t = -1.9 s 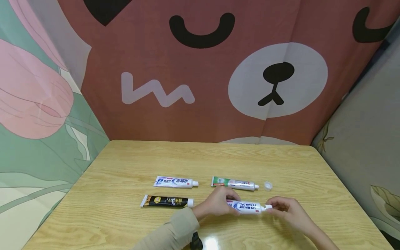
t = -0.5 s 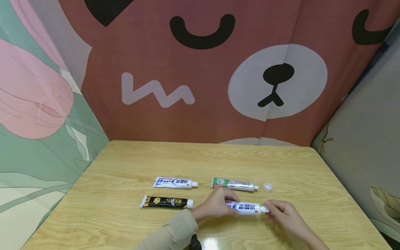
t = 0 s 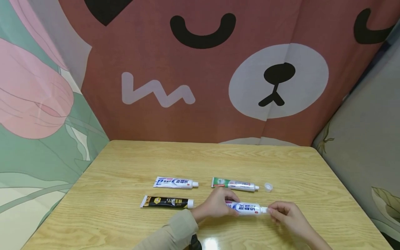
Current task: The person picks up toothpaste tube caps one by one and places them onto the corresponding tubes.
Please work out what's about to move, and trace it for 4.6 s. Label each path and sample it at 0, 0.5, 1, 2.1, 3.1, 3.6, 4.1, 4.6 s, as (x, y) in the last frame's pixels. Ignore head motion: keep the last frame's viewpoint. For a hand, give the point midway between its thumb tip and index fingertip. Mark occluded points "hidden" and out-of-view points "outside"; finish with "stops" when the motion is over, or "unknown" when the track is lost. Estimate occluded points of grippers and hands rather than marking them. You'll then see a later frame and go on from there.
left hand: (242, 210) (242, 210) (242, 211) (243, 211) (245, 213) (243, 214) (242, 204) (242, 189)
right hand: (269, 212) (270, 212) (269, 212) (269, 212) (268, 214) (267, 217) (267, 216) (274, 203)

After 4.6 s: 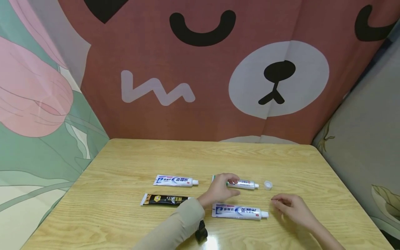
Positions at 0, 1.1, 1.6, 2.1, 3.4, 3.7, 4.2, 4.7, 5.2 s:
right hand: (273, 201) (271, 185) (269, 186) (269, 188) (269, 184) (269, 183) (266, 184) (265, 183) (269, 183)

